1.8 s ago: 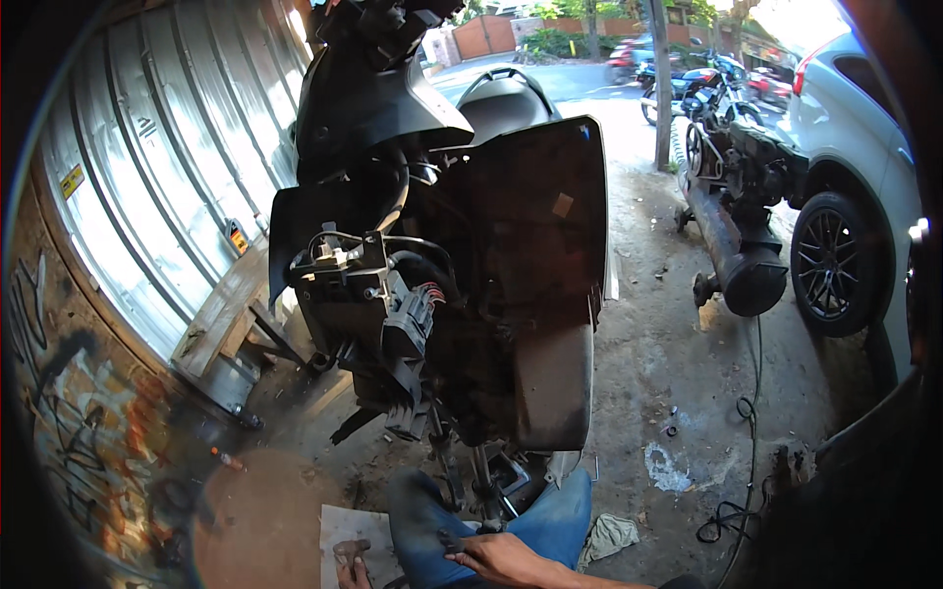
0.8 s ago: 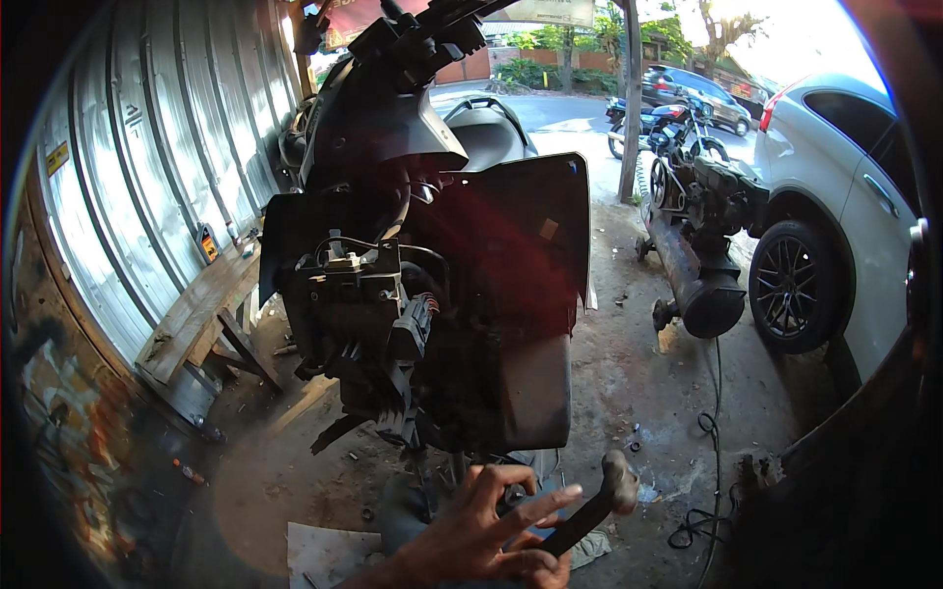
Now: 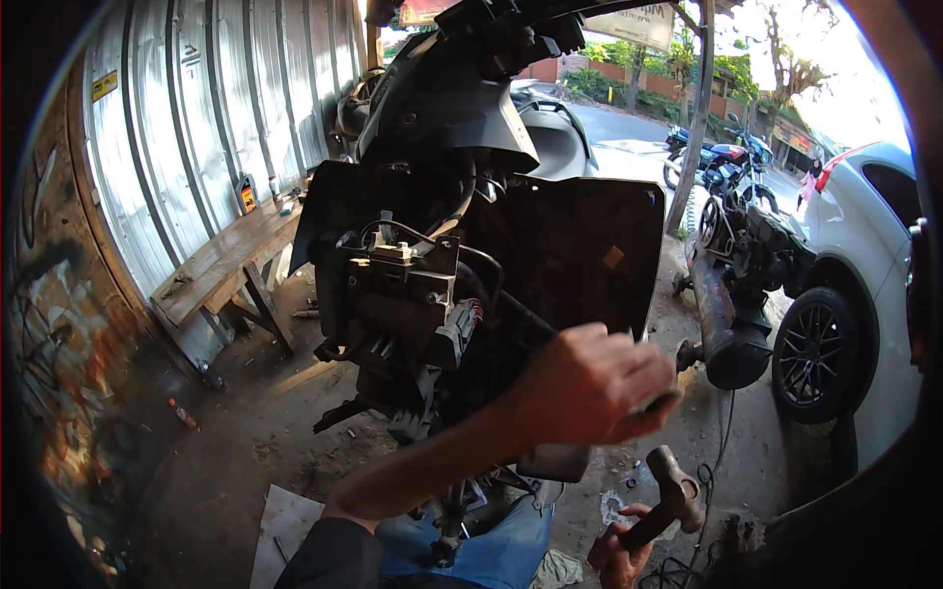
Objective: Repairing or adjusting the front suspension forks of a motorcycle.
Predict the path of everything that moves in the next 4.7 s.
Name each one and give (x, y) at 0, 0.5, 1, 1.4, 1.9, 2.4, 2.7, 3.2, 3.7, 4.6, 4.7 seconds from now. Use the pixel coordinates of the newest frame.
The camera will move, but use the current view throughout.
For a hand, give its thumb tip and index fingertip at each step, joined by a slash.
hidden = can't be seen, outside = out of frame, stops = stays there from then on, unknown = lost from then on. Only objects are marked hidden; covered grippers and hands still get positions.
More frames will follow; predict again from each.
ball-peen hammer: (663, 512) (687, 454) (694, 470) (704, 472) (697, 400) (680, 369) (674, 368) (666, 359) (680, 363) (669, 356) (690, 366)
dark-handled screwdriver punch: (567, 339) (578, 291) (602, 316) (578, 301) (553, 285) (556, 296) (559, 294) (561, 296) (569, 296) stops
left hand: (666, 389)/(644, 381) (682, 302)/(644, 291) (704, 360)/(674, 346) (636, 270)/(614, 277) (631, 287)/(610, 287) (637, 316)/(607, 287) (626, 316)/(608, 292) (603, 305)/(594, 271) (603, 307)/(598, 268) (602, 303)/(582, 288) (604, 301)/(580, 287)
right hand: (618, 541)/(626, 511) (646, 500)/(663, 458) (645, 513)/(663, 462) (651, 518)/(670, 465) (665, 455)/(699, 411) (657, 428)/(688, 384) (649, 427)/(683, 385) (649, 418)/(680, 372) (657, 415)/(679, 372) (654, 416)/(673, 373) (659, 421)/(681, 381)

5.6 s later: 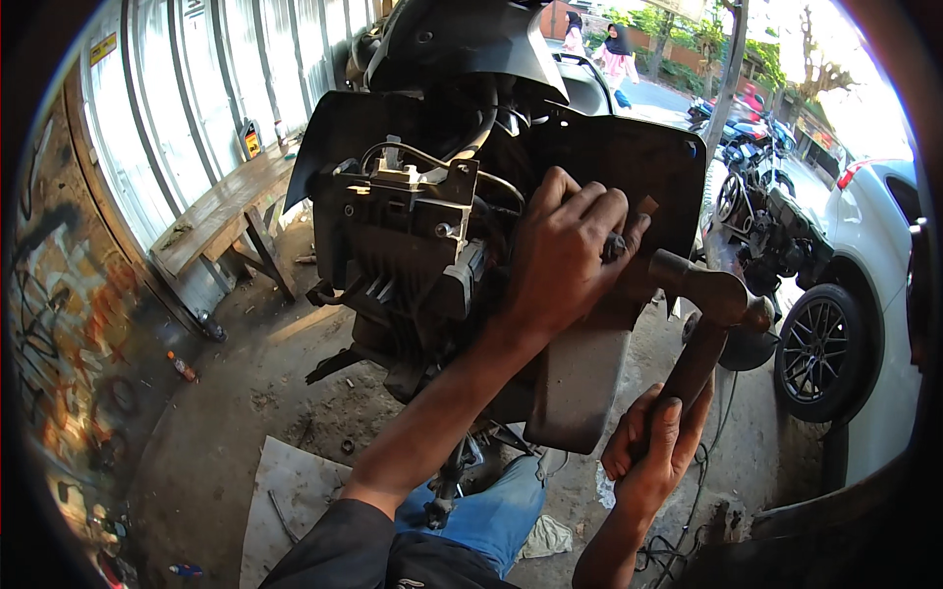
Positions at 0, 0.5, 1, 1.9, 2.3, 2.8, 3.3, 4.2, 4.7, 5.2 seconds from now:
ball-peen hammer: (706, 339) (695, 331) (649, 324) (692, 362) (687, 358) (735, 378) (744, 439) (737, 399) (738, 471) (696, 422)
dark-handled screwdriver punch: (592, 241) (589, 245) (571, 234) (587, 263) (589, 261) (593, 258) (589, 262) (576, 264) (565, 261) (569, 279)
left hand: (638, 223)/(606, 231) (631, 227)/(604, 234) (608, 223)/(594, 232) (622, 252)/(615, 245) (624, 253)/(613, 246) (622, 245)/(612, 240) (616, 240)/(607, 242) (612, 245)/(593, 249) (597, 240)/(582, 249) (602, 249)/(581, 269)
right hand: (679, 403)/(701, 357) (666, 400)/(693, 351) (632, 403)/(666, 355) (648, 428)/(687, 383) (656, 421)/(685, 376) (676, 430)/(709, 397) (664, 464)/(673, 421) (667, 467)/(653, 435) (633, 507)/(603, 475) (617, 479)/(689, 434)

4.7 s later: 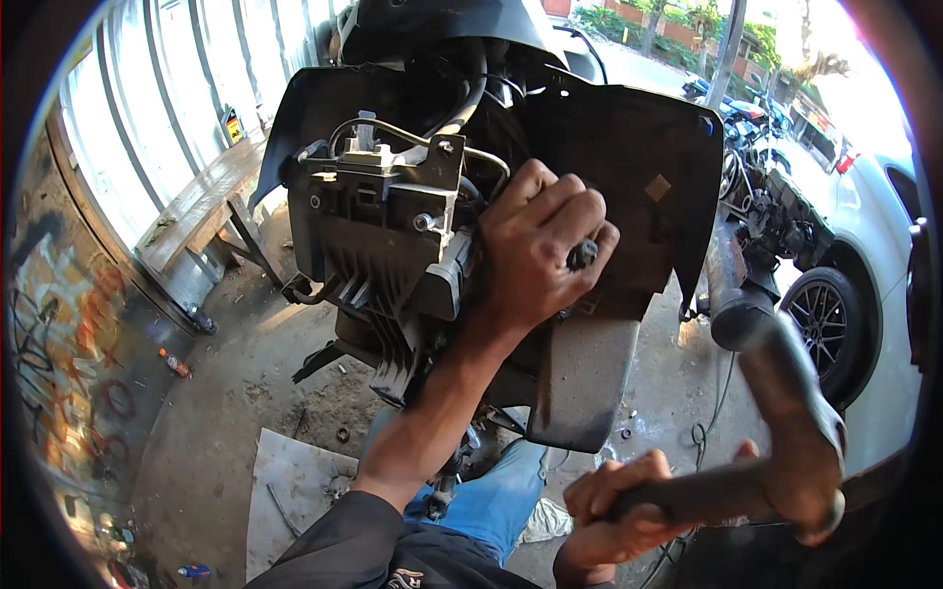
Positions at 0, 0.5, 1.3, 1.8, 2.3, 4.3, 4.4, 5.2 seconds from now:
ball-peen hammer: (751, 483) (707, 425) (690, 403) (779, 492) (678, 386) (739, 494) (729, 463) (776, 485)
dark-handled screwdriver punch: (567, 246) (572, 267) (586, 265) (581, 264) (582, 257) (581, 247) stops
left hand: (602, 221)/(587, 233) (609, 233)/(587, 257) (624, 243)/(614, 232) (621, 236)/(610, 232) (619, 222)/(598, 237) (622, 224)/(608, 221) (621, 222)/(606, 219) (615, 219)/(592, 223)
right hand: (643, 524)/(609, 481) (624, 487)/(698, 434) (605, 465)/(679, 414) (694, 533)/(690, 471) (613, 466)/(694, 420) (645, 491)/(656, 446) (632, 474)/(665, 426) (683, 518)/(722, 436)

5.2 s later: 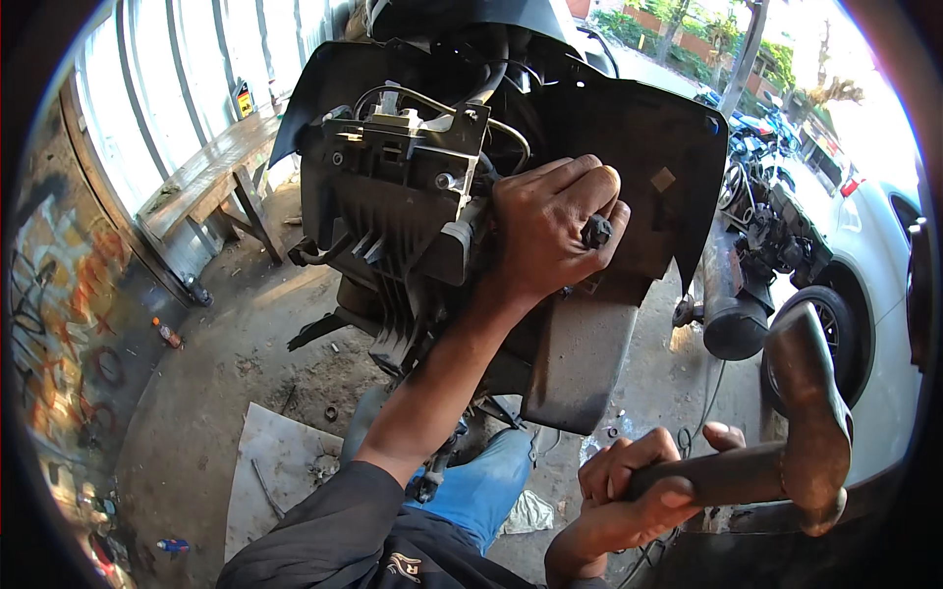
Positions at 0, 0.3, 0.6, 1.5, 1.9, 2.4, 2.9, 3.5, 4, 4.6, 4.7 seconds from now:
ball-peen hammer: (766, 468) (746, 399) (620, 320) (522, 527) hidden hidden hidden hidden hidden hidden hidden
dark-handled screwdriver punch: (579, 227) (576, 224) (581, 208) (344, 369) (379, 383) (372, 409) (370, 402) (292, 395) hidden hidden hidden
front fork leg with caliper bracket: hidden hidden hidden (405, 393) (398, 385) (390, 392) (387, 390) (392, 396) (392, 396) (387, 380) (388, 379)
front fork leg with chrome tube: (439, 461) (439, 461) (439, 461) (439, 461) (427, 460) (462, 427) (462, 433) (466, 434) (473, 430) stops
left hand: (616, 205)/(594, 207) (609, 198)/(577, 214) (610, 187)/(588, 191) (360, 365)/(357, 375) (399, 391)/(402, 381) (396, 423)/(390, 401) (396, 413)/(389, 402) (301, 388)/(300, 393) (312, 428)/(311, 430) (401, 425)/(396, 432) (402, 422)/(397, 431)
right hand: (675, 495)/(712, 420) (667, 443)/(693, 383) (580, 382)/(615, 348) (510, 540)/(523, 542) (437, 449)/(471, 430) (457, 425)/(470, 420) (453, 445)/(466, 439) (438, 466)/(463, 452) (439, 463)/(463, 448) (437, 462)/(448, 464) (436, 465)/(449, 467)

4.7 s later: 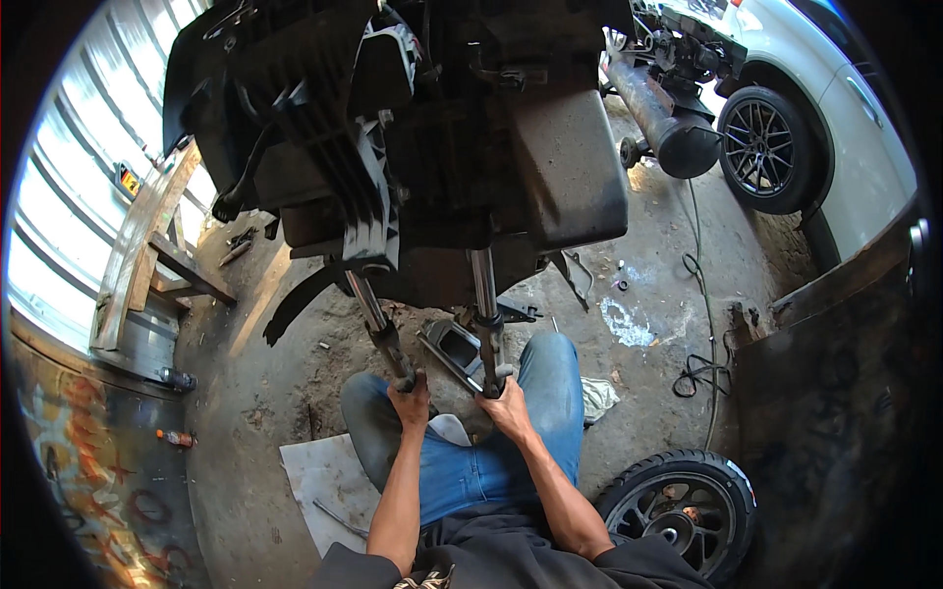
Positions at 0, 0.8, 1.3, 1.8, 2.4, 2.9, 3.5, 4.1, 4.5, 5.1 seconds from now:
ball-peen hammer: hidden hidden hidden hidden hidden hidden (591, 416) (701, 291) (768, 236) (727, 150)
dark-handled screwdriver punch: hidden hidden hidden (396, 488) (412, 492) (439, 476) (626, 329) (517, 21) (513, 16) (505, 1)
front fork leg with caliper bracket: (385, 334) (385, 334) (372, 351) (393, 336) (393, 336) (393, 336) (393, 336) hidden hidden hidden
left hand: (423, 371)/(423, 383) (422, 372)/(421, 385) (401, 392)/(389, 381) (404, 487)/(399, 491) (440, 505)/(430, 502) (412, 480)/(406, 472) (659, 336)/(653, 260) outside/(522, 13) outside/(511, 10) (555, 2)/outside
right hand: (478, 394)/(491, 389) (478, 399)/(488, 381) (525, 398)/(534, 380) (590, 432)/(598, 434) (609, 444)/(622, 440) (577, 429)/(588, 436) (583, 420)/(584, 426) (693, 300)/(695, 288) (774, 273)/(716, 265) (738, 193)/(675, 162)

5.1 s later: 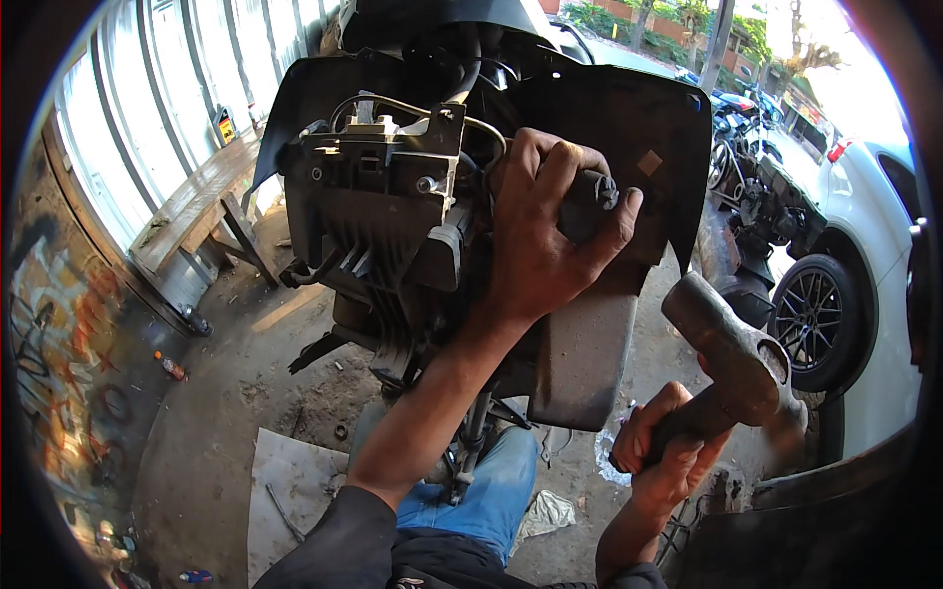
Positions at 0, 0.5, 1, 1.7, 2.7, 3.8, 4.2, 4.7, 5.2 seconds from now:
ball-peen hammer: (715, 401) (706, 383) (689, 374) (664, 336) (651, 349) (679, 355) (657, 347) (676, 363) (719, 406)
dark-handled screwdriver punch: (586, 188) (581, 202) (569, 221) (567, 222) (558, 223) (577, 223) (567, 225) stops
left hand: (632, 202)/(600, 183) (619, 200)/(589, 191) (605, 209)/(580, 210) (601, 206)/(577, 212) (596, 201)/(572, 211) (602, 209)/(583, 213) (607, 225)/(583, 210) (587, 212)/(571, 216) (588, 200)/(570, 208)
right hand: (693, 450)/(671, 388) (685, 427)/(696, 353) (672, 412)/(675, 346) (644, 366)/(632, 329) (626, 404)/(669, 344) (669, 401)/(660, 344) (637, 401)/(656, 346) (666, 420)/(664, 361) (697, 460)/(668, 386)

